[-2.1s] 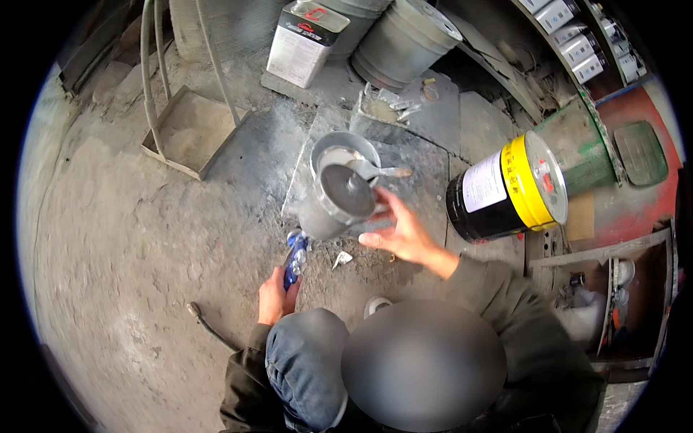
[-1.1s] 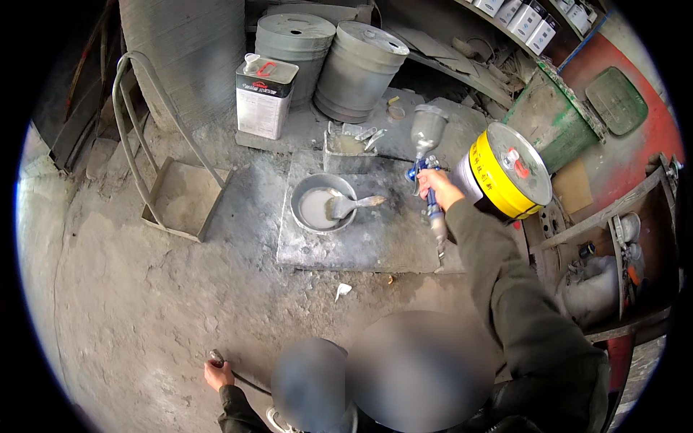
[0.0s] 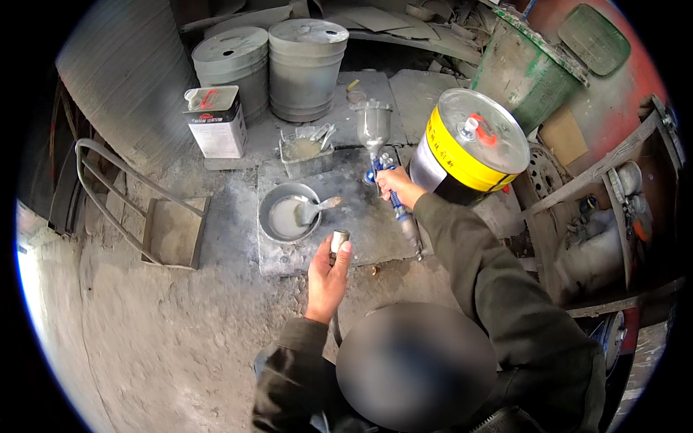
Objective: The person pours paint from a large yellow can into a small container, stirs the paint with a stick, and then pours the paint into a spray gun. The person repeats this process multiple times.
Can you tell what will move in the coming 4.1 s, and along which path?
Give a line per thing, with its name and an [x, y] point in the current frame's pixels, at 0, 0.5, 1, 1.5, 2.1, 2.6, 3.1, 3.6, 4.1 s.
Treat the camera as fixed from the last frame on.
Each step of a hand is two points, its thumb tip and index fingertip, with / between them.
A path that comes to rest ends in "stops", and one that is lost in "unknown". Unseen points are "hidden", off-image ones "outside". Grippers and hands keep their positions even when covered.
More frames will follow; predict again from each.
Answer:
blue spray gun with gray cup: [380, 167] [355, 75] [346, 77] [359, 95] [427, 122] [429, 129] [425, 135] [424, 135] [396, 117]
round gray cup lid: [374, 107] [383, 86] [398, 54] [421, 8] [472, 36] [477, 43] [470, 51] [469, 48] [442, 36]
black air hose with metal coupler: [339, 244] [349, 245] [342, 250] [361, 266] [394, 258] [402, 265] [398, 264] [398, 269] [388, 265]
left hand: [347, 246]/[346, 246] [352, 243]/[355, 245] [342, 243]/[359, 252] [368, 259]/[372, 269] [404, 276]/[386, 252] [388, 271]/[381, 261] [396, 269]/[384, 258] [399, 283]/[390, 266] [394, 276]/[386, 266]
right hand: [376, 178]/[381, 180] [340, 87]/[352, 93] [339, 95]/[350, 100] [352, 117]/[359, 121] [409, 137]/[412, 125] [411, 146]/[416, 140] [408, 146]/[409, 148] [405, 150]/[409, 143] [401, 127]/[394, 130]

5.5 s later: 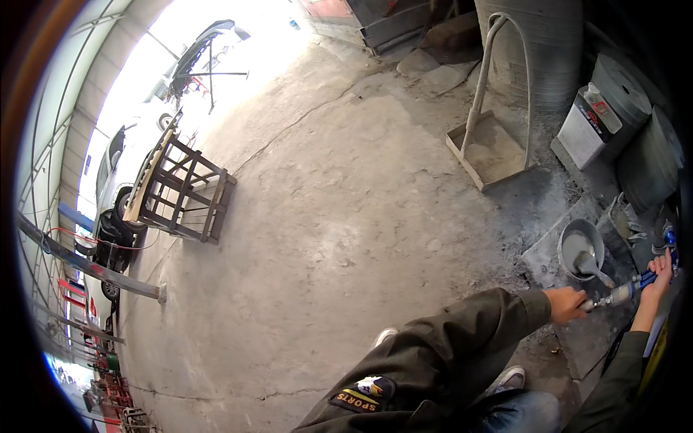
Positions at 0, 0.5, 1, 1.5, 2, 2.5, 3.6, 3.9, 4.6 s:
blue spray gun with gray cup: [668, 251] [647, 286] [627, 314] [615, 324] [603, 325] [588, 327] [613, 326] [628, 318] [643, 289]
round gray cup lid: hidden hidden [662, 258] [658, 275] [628, 267] [623, 293] [596, 247] stops
black air hose with metal coupler: [586, 306] [425, 262] [519, 283] stops
left hand: [580, 314]/[575, 303] [429, 269]/[420, 262] [461, 247]/[461, 239] [495, 226]/[497, 217] [584, 255]/[598, 231] [587, 304]/[627, 294] [588, 243]/[582, 234] [575, 236]/[581, 228] [579, 242]/[589, 236]
right hand: [669, 248]/[664, 267] [644, 294]/[642, 307] [619, 322]/[620, 326] [605, 331]/[605, 336] [594, 344]/[601, 329] [587, 351]/[594, 326] [601, 344]/[618, 325] [616, 340]/[632, 317] [635, 321]/[646, 289]

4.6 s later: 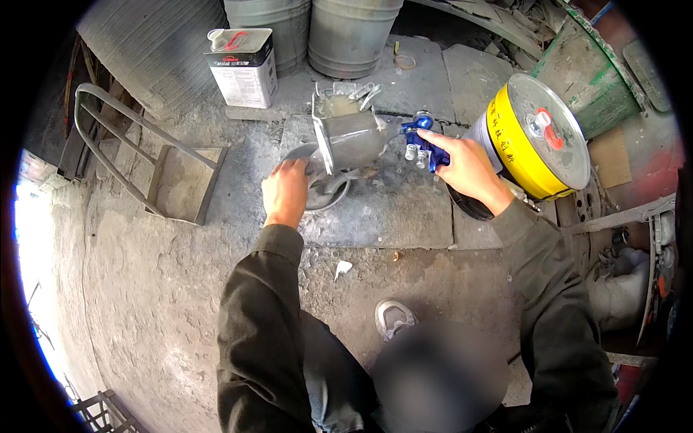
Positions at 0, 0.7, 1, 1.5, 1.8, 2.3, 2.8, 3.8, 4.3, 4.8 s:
blue spray gun with gray cup: [418, 136] [421, 120] [413, 152] [421, 147] [421, 153] [371, 155] [331, 165] [263, 181] [273, 180] [266, 180]
round gray cup lid: [313, 173] [303, 158] [240, 196] [242, 269] [358, 239] [400, 212] [405, 206] stops
paint brush with wooden handle: [349, 176] [349, 176] [349, 176] [349, 176] [349, 176] [349, 176] [349, 176] [340, 172] [334, 167] [325, 177]
left hand: [301, 178]/[306, 161] [292, 175]/[293, 161] [227, 201]/[218, 199] [231, 277]/[226, 274] [343, 241]/[337, 230] [390, 229]/[374, 206] [350, 231]/[338, 203] [267, 198]/[268, 211] [275, 195]/[274, 211] [266, 199]/[267, 211]
right hand: [442, 166]/[422, 133] [441, 153]/[426, 116] [418, 177]/[426, 144] [420, 168]/[434, 183] [421, 174]/[428, 187] [380, 170]/[375, 177] [314, 193]/[327, 174] [332, 167]/[333, 164] [334, 159]/[331, 163] [329, 185]/[332, 176]

